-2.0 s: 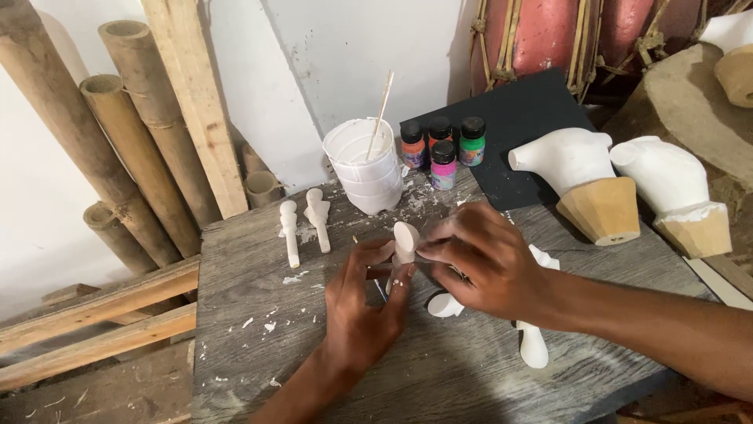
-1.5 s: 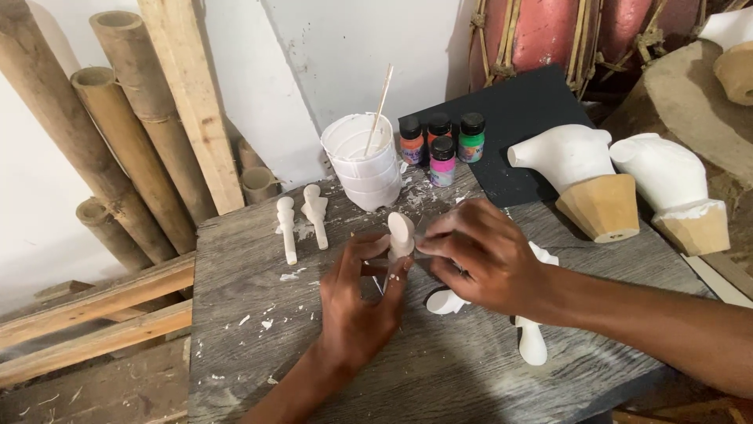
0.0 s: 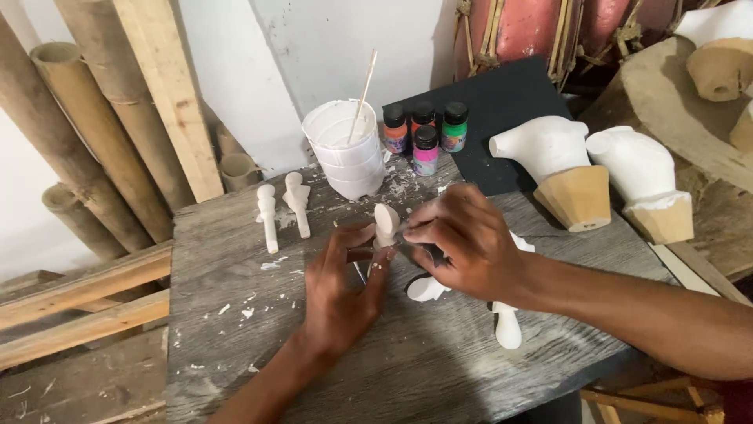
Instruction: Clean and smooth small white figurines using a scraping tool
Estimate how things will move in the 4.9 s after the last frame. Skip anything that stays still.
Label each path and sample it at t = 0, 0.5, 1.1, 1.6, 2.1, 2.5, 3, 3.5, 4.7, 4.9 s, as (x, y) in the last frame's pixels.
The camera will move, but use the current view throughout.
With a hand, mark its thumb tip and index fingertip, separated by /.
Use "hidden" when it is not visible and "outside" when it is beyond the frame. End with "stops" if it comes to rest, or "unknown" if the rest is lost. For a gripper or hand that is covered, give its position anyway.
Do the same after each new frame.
right hand: (406, 238)/(417, 239) (408, 242)/(414, 241) (404, 243)/(416, 241) (403, 244)/(414, 242) (407, 245)/(409, 240) (403, 237)/(409, 236) (402, 236)/(404, 238) stops

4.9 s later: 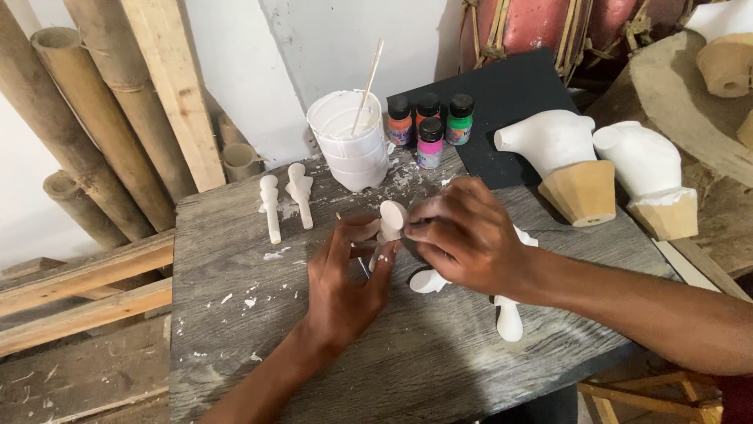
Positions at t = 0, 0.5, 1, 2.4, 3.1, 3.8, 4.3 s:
right hand: (407, 229)/(408, 236) (406, 233)/(415, 235) (407, 238)/(414, 240) (415, 223)/(418, 231) (405, 236)/(423, 247) (409, 228)/(421, 233) (408, 225)/(418, 231)

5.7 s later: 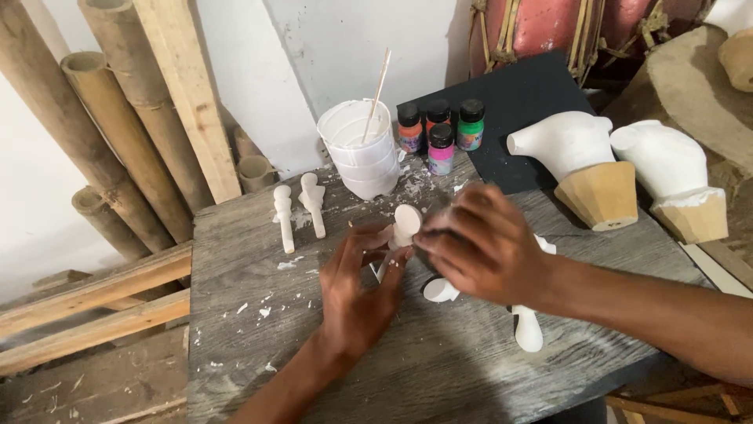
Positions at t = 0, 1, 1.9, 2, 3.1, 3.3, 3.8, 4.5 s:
gray sandpaper piece: (428, 220) (423, 226) (426, 213) (424, 212) (429, 210) (429, 204) (435, 204) (431, 209)
left hand: (407, 249)/(387, 237) (401, 245)/(398, 216) (402, 247)/(386, 233) (405, 246)/(387, 235) (404, 246)/(387, 234) (405, 243)/(388, 234) (408, 251)/(386, 244) (406, 250)/(387, 240)
right hand: (422, 239)/(422, 242) (425, 231)/(430, 231) (420, 236)/(418, 247) (420, 228)/(421, 237) (413, 246)/(418, 254) (419, 231)/(424, 241) (431, 225)/(421, 233) (422, 242)/(420, 246)

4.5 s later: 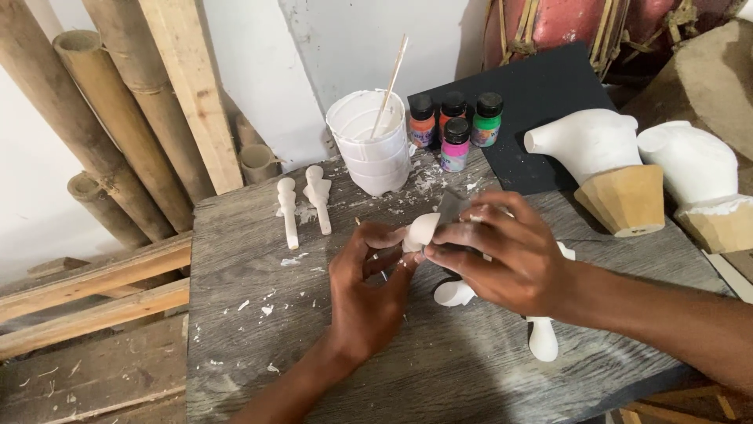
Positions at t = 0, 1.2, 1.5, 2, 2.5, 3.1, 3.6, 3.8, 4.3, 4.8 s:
right hand: (437, 246)/(435, 251) (429, 248)/(431, 251) (429, 248)/(432, 250) (434, 250)/(431, 251) (434, 244)/(434, 250) (433, 254)/(429, 255) (433, 253)/(433, 255) (450, 234)/(434, 238) (438, 241)/(438, 247) (436, 253)/(432, 253)

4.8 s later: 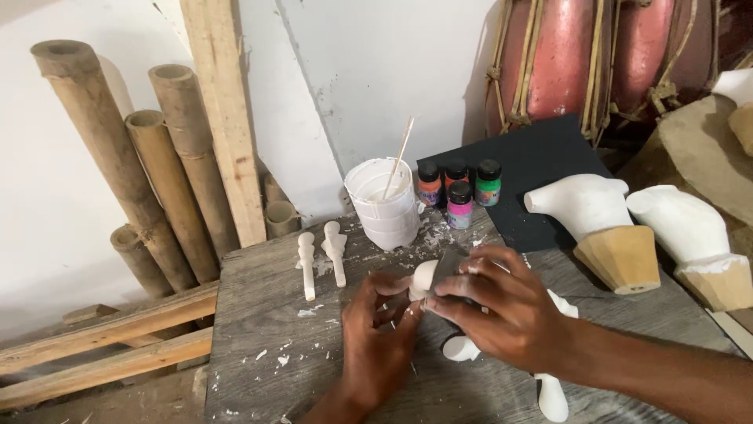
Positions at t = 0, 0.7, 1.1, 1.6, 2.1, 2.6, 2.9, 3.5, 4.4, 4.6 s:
right hand: (437, 305)/(433, 304) (447, 287)/(437, 288) (434, 299)/(427, 301) (435, 300)/(431, 303) (435, 308)/(429, 308) (439, 295)/(435, 298) (437, 302)/(434, 302) (435, 297)/(435, 299) (437, 294)/(430, 300) (440, 282)/(434, 291)

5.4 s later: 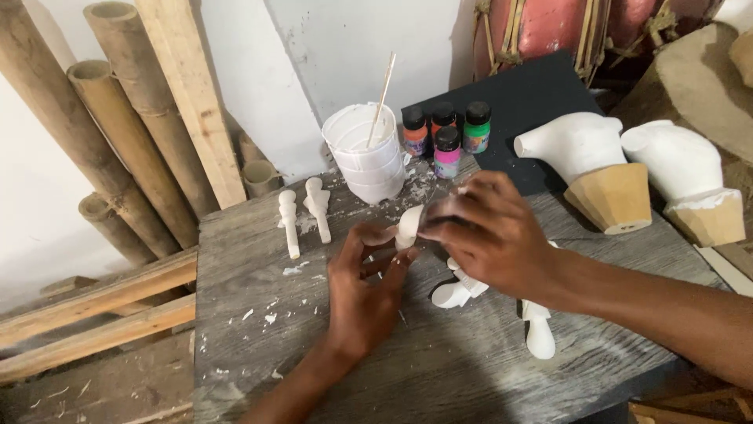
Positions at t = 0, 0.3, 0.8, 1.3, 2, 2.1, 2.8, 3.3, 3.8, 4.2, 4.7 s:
gray sandpaper piece: (433, 211) (437, 205) (437, 203) (434, 209) (428, 226) (426, 226) (436, 223) (428, 226) (435, 222) (441, 209) (442, 212)
left hand: (411, 252)/(393, 243) (411, 252)/(392, 246) (412, 252)/(391, 241) (401, 247)/(384, 228) (404, 250)/(383, 230) (404, 255)/(380, 224) (405, 251)/(398, 220) (414, 256)/(387, 229) (416, 260)/(401, 244) stops
right hand: (436, 220)/(427, 233) (433, 229)/(423, 235) (436, 218)/(426, 227) (439, 232)/(416, 221) (436, 241)/(408, 239) (436, 241)/(411, 241) (441, 234)/(413, 233) (433, 238)/(434, 234) (439, 235)/(429, 242) (429, 240)/(427, 243) (432, 245)/(427, 247)

